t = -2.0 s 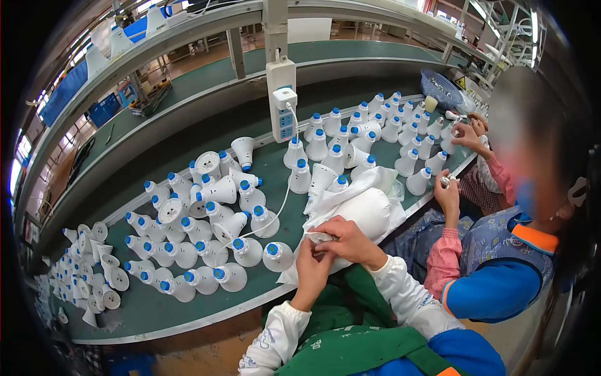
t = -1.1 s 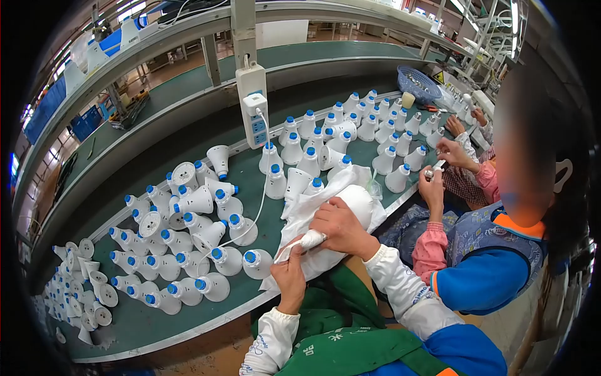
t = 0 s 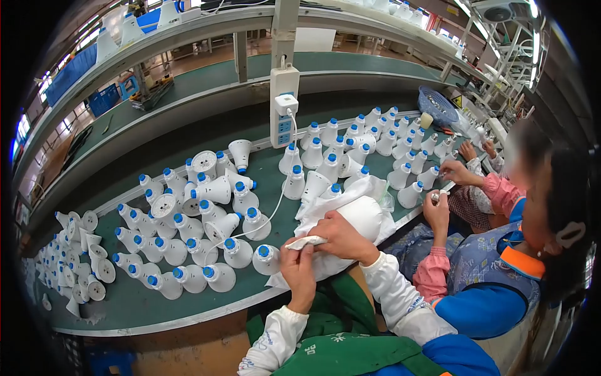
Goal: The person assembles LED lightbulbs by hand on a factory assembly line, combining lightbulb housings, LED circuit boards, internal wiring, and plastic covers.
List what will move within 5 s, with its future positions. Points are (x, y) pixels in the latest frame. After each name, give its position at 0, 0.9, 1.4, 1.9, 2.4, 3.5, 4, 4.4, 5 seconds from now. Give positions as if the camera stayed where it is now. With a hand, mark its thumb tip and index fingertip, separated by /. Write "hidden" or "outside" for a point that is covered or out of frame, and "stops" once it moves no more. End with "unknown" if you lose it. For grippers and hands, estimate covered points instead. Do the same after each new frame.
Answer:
white bulb housing with blue tip: (267, 258) (284, 247) (283, 245) stops
left hand: (310, 246)/(304, 238) (295, 253)/(275, 238) (295, 254)/(274, 239) (296, 254)/(275, 240) (294, 254)/(277, 238) (293, 254)/(280, 232) stops

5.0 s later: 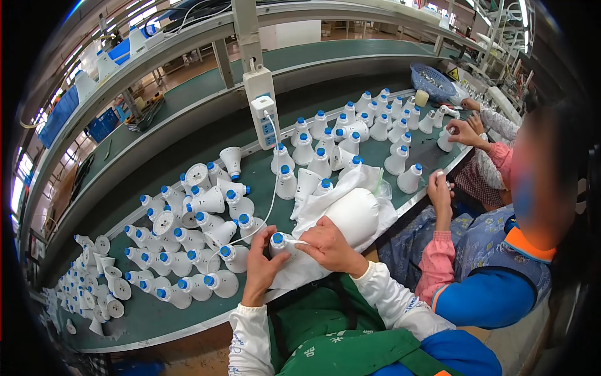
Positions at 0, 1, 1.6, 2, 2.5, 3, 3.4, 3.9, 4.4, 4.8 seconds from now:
white bulb housing with blue tip: (281, 244) (282, 244) (315, 197) (389, 148) (376, 152) stops
white bulb housing with blue tip: (354, 132) (354, 132) (354, 132) (354, 132) (355, 133) (354, 112) (250, 222) (273, 248) (284, 245) (280, 245)
left hand: (287, 255)/(277, 233) (288, 253)/(278, 234) (310, 212)/(300, 184) (392, 151)/(386, 136) (340, 140)/(341, 126) (350, 119)/(343, 106) (243, 232)/(228, 216) (282, 251)/(266, 241) (290, 252)/(276, 239) (290, 252)/(275, 238)
right hand: (297, 248)/(307, 247) (298, 249)/(305, 248) (294, 251)/(302, 250) (297, 255)/(294, 233) (296, 255)/(307, 254) (294, 255)/(303, 254) stops

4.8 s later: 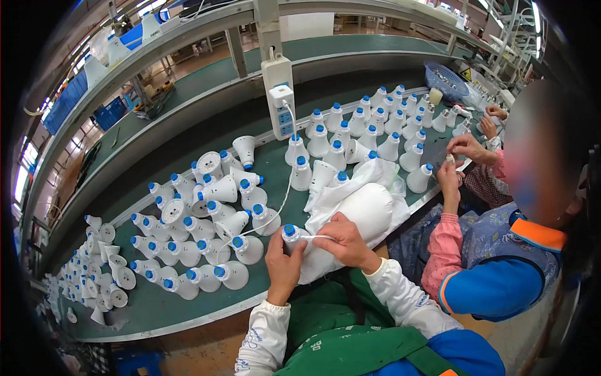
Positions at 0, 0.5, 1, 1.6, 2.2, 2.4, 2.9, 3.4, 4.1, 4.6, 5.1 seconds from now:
white bulb housing with blue tip: (293, 237) (271, 262) (258, 260) (261, 251) (262, 270) (261, 273) (262, 255) (265, 274) (267, 258) (272, 281) (291, 253)
left hand: (304, 245)/(289, 230) (281, 276)/(265, 251) (269, 263)/(253, 238) (281, 256)/(272, 233) (253, 264)/(250, 250) (251, 265)/(253, 253) (274, 255)/(262, 233) (242, 265)/(256, 256) (284, 259)/(272, 237) (245, 269)/(265, 264) (296, 256)/(287, 239)
right hand: (315, 245)/(316, 243) (320, 236)/(323, 236) (323, 232)/(325, 236) (324, 234)/(330, 239) (325, 232)/(328, 235) (323, 235)/(328, 239) stops

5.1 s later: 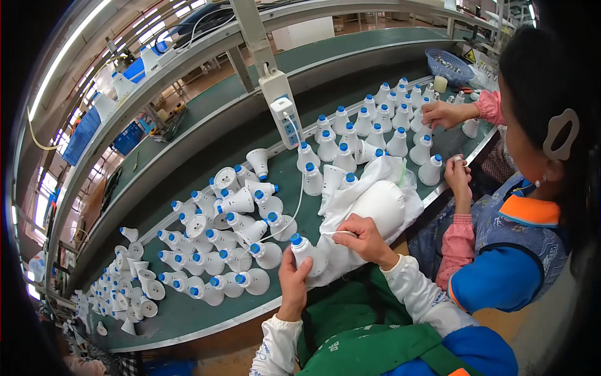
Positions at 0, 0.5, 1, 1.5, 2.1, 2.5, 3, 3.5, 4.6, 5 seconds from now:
white bulb housing with blue tip: (307, 256) (310, 244) (312, 243) stops
left hand: (309, 258)/(301, 242) (320, 251)/(304, 235) (320, 249)/(305, 233) (318, 250)/(308, 232) stops
right hand: (335, 239)/(338, 240) (329, 245)/(332, 242) (325, 246)/(329, 244) stops

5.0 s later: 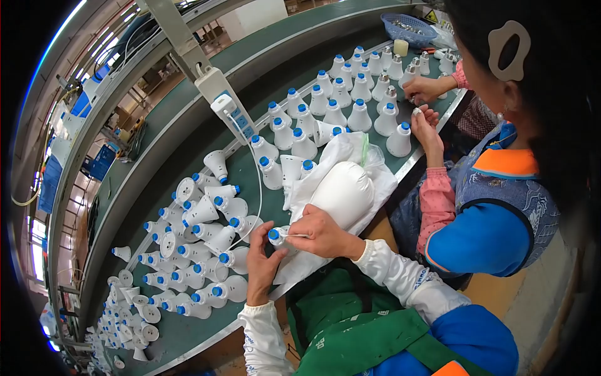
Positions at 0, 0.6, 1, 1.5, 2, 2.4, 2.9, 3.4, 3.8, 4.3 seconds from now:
white piping bag of glue: (341, 195) (341, 195) (342, 195) (342, 195) (343, 195) (344, 197) (345, 197) (347, 203) (348, 206) (375, 194)
white bulb housing with blue tip: (279, 237) (272, 245) (263, 261) (258, 272) (254, 259) (269, 269) (265, 268) (345, 180) (414, 97) (416, 115)
left hand: (288, 251)/(273, 226) (281, 252)/(270, 234) (271, 268)/(251, 260) (265, 275)/(246, 272) (262, 257)/(254, 250) (268, 270)/(243, 267) (275, 280)/(250, 282) unknown

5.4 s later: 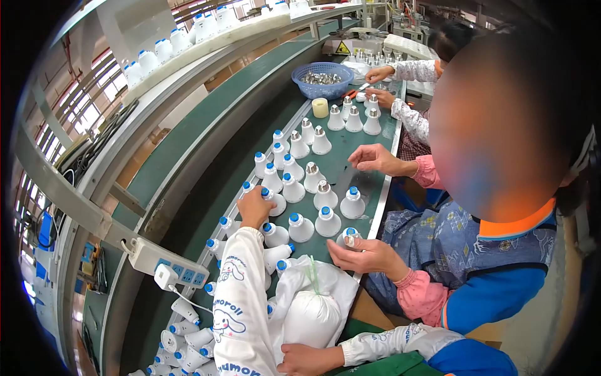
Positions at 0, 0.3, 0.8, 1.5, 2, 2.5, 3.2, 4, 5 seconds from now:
white piping bag of glue: (309, 321) (310, 322) (307, 324) (300, 337) stops
white bulb housing with blue tip: (273, 202) (246, 217) outside outside stops
left hand: (274, 206)/(264, 192) (248, 226)/(231, 208) outside outside outside/(257, 375) outside/(257, 375) outside/(260, 371) outside/(256, 369) outside/(259, 367)
right hand: outside/(291, 370) outside/(293, 372) (282, 373)/(285, 368) outside/(279, 374) outside stops

